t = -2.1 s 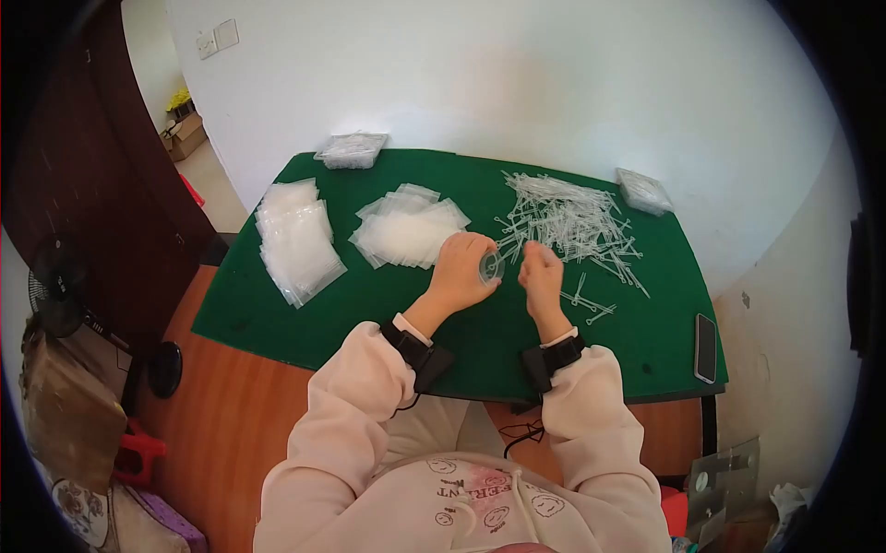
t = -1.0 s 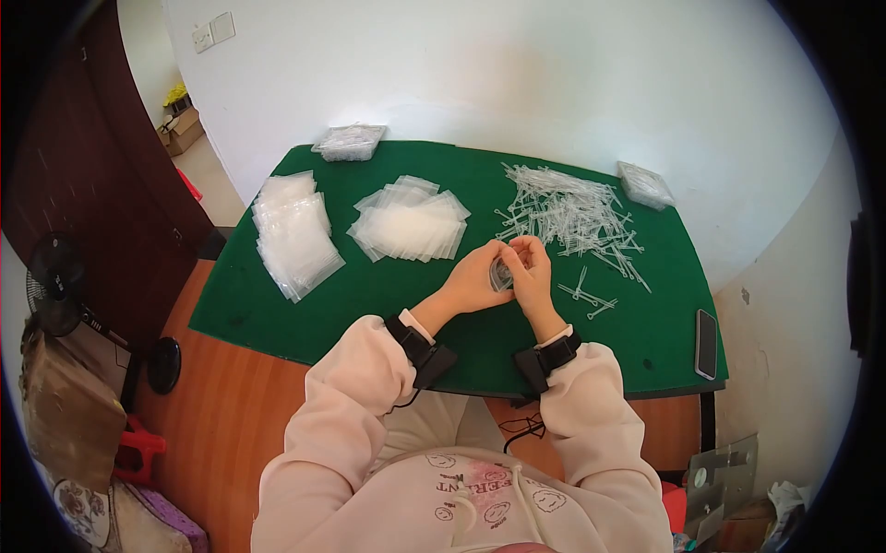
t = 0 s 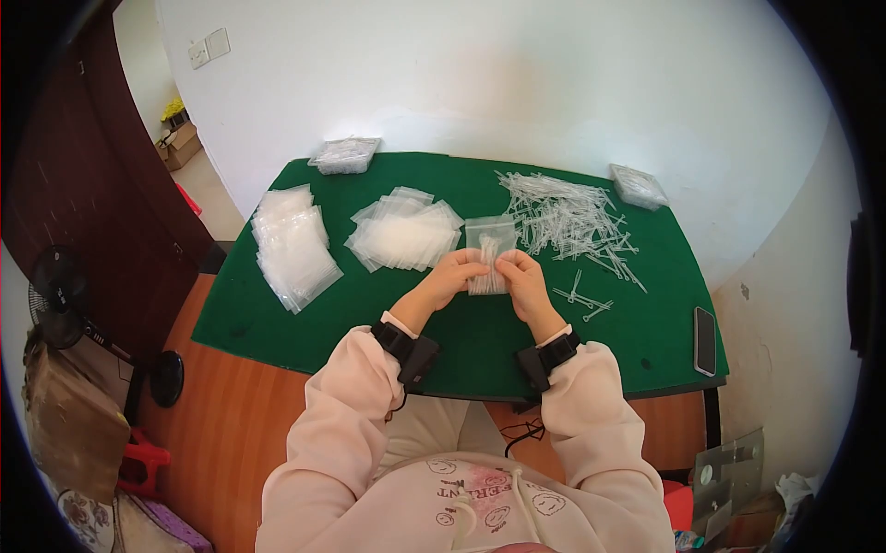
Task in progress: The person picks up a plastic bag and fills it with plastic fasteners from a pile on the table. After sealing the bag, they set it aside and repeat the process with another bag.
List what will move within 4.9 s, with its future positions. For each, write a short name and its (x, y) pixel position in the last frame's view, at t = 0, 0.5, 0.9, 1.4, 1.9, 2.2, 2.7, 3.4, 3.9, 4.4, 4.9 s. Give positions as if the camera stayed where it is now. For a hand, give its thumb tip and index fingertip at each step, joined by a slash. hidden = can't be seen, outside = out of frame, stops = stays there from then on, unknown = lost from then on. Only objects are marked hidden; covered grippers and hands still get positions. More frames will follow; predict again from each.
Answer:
clear zip bag: (489, 256) (493, 261) (492, 262) (492, 264) (493, 265) (496, 266) (499, 269) (499, 271) (497, 273) (482, 291) (469, 310)
small bunch of clear plastic fasteners: (487, 268) (490, 272) (489, 273) (490, 276) (490, 277) (492, 279) (494, 281) (493, 282) (491, 284) (481, 298) (468, 316)
left hand: (487, 265)/(493, 261) (493, 280)/(489, 280) (491, 274)/(487, 274) (490, 272)/(483, 275) (492, 275)/(486, 275) (490, 271)/(486, 270) (492, 268)/(490, 274) (494, 271)/(489, 273) (493, 277)/(488, 278) (476, 256)/(474, 265) (485, 274)/(479, 284)
right hand: (498, 263)/(498, 262) (494, 267)/(496, 267) (499, 261)/(500, 263) (498, 263)/(499, 264) (496, 267)/(497, 268) (497, 265)/(498, 266) (498, 265)/(496, 267) (500, 268)/(498, 267) (499, 265)/(497, 266) (503, 258)/(504, 266) (488, 277)/(489, 284)

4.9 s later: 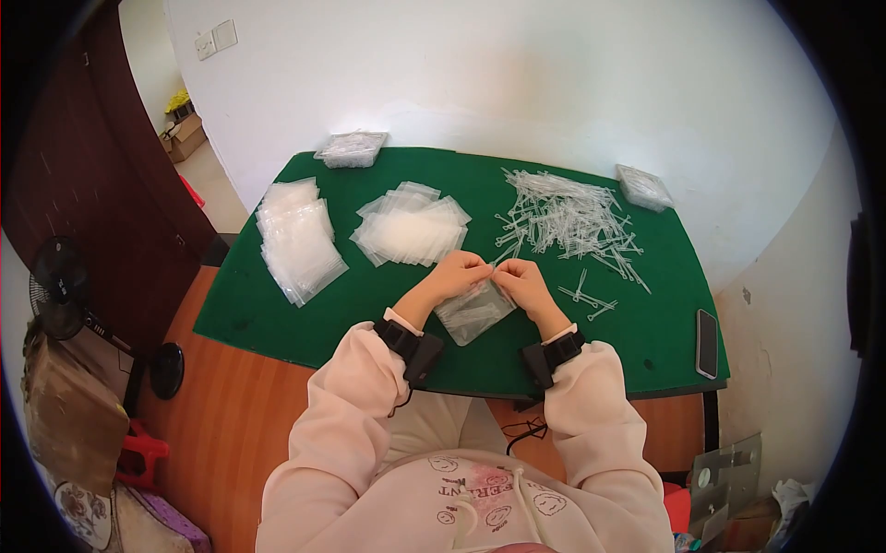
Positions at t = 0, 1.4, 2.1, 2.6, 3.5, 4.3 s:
clear zip bag: (475, 307) (496, 309) (486, 307) (481, 304) (486, 313) (502, 301)
small bunch of clear plastic fasteners: (473, 312) (498, 314) (486, 312) (480, 309) (484, 318) (503, 307)
left hand: (492, 271)/(486, 281) (494, 279)/(488, 285) (478, 275)/(473, 280) (469, 273)/(467, 275) (478, 280)/(474, 280) (477, 276)/(472, 278)
right hand: (495, 273)/(495, 280) (497, 266)/(498, 273) (498, 272)/(501, 276) (501, 277)/(505, 278) (508, 280)/(509, 280) (510, 266)/(510, 270)

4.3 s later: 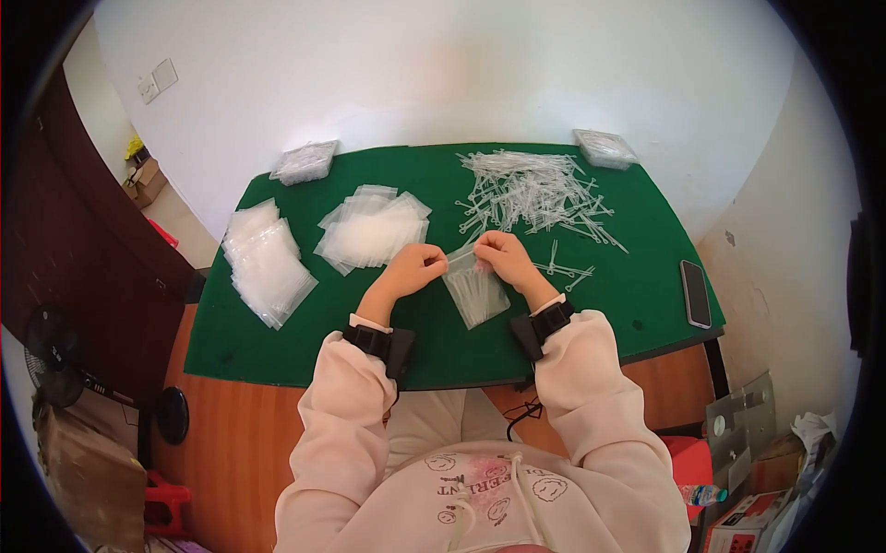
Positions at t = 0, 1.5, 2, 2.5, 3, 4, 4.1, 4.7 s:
clear zip bag: (473, 288) (459, 303) (465, 307) (460, 303) (458, 304) (457, 301) (453, 311) (468, 288)
small bunch of clear plastic fasteners: (475, 293) (462, 308) (466, 311) (463, 309) (460, 310) (460, 307) (455, 315) (470, 293)
right hand: (474, 251)/(476, 255) (464, 262)/(468, 271) (463, 273)/(467, 276) (469, 272)/(474, 274) (470, 270)/(475, 273) (470, 271)/(475, 274) (463, 276)/(468, 278) (477, 253)/(480, 258)

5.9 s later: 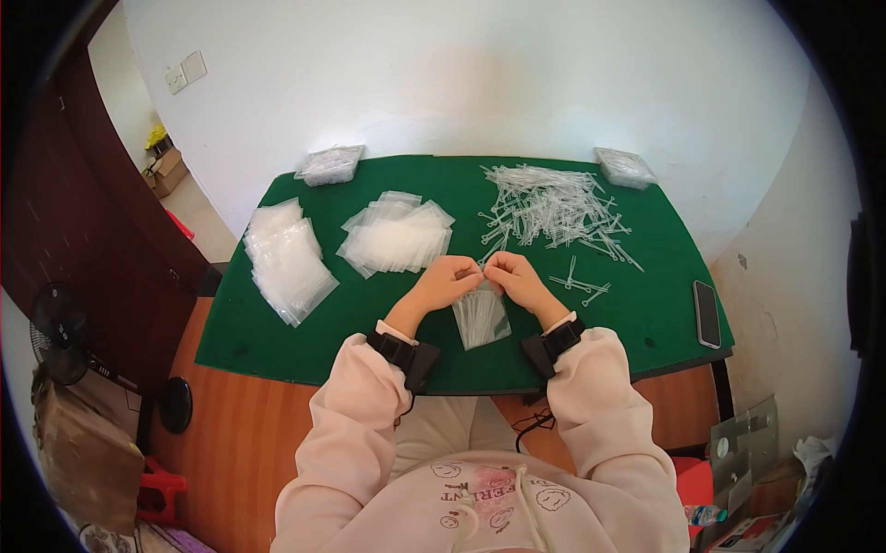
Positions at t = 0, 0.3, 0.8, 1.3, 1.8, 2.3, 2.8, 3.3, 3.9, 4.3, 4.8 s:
clear zip bag: (480, 312) (491, 288) (489, 312) (460, 287) (300, 289) stops
small bunch of clear plastic fasteners: (480, 317) (491, 295) (489, 316) (462, 287) hidden hidden hidden hidden hidden hidden hidden
left hand: (480, 280)/(475, 284) (461, 264)/(458, 270) (473, 272)/(473, 283) (442, 288)/(436, 293) (286, 296)/(282, 300) (412, 273)/(403, 268) (471, 266)/(465, 265) (471, 270)/(464, 268) (470, 274)/(463, 272) (470, 273)/(464, 271) (478, 296)/(480, 265)
right hand: (487, 270)/(488, 276) (507, 250)/(507, 258) (484, 271)/(483, 274) (488, 273)/(492, 281) unknown

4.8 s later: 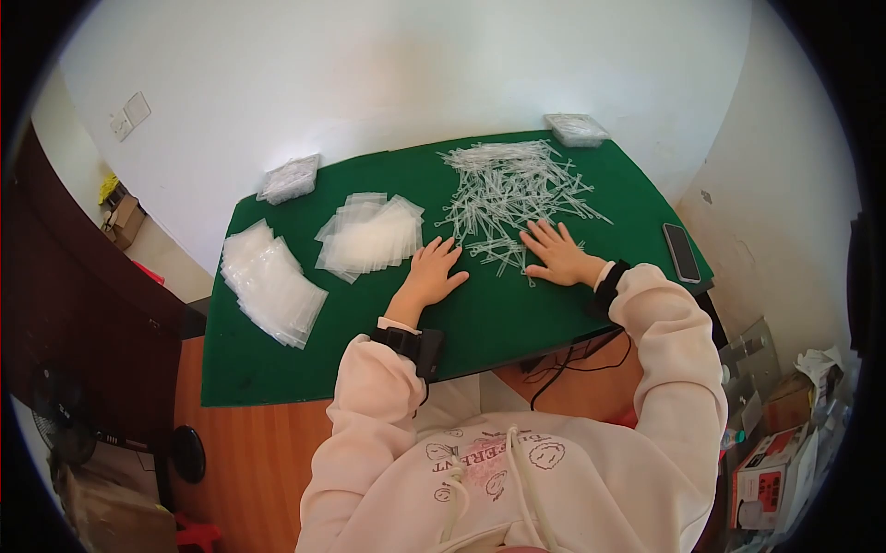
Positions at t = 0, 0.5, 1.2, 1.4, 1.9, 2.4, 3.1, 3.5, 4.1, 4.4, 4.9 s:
left hand: (462, 277)/(458, 248) (502, 277)/(496, 242) (509, 286)/(493, 249) unknown

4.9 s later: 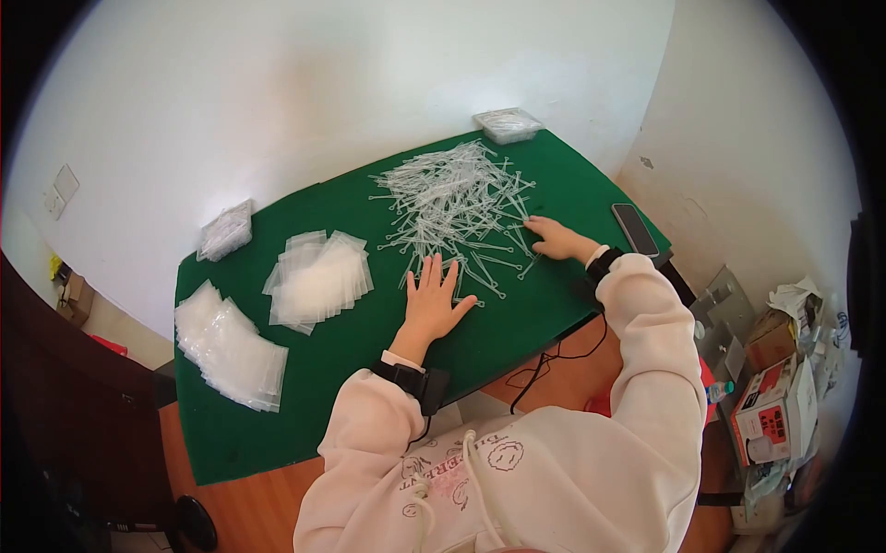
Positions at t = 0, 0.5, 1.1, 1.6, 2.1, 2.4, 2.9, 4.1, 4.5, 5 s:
right hand: (537, 245)/(527, 221) (500, 279)/(503, 241) unknown

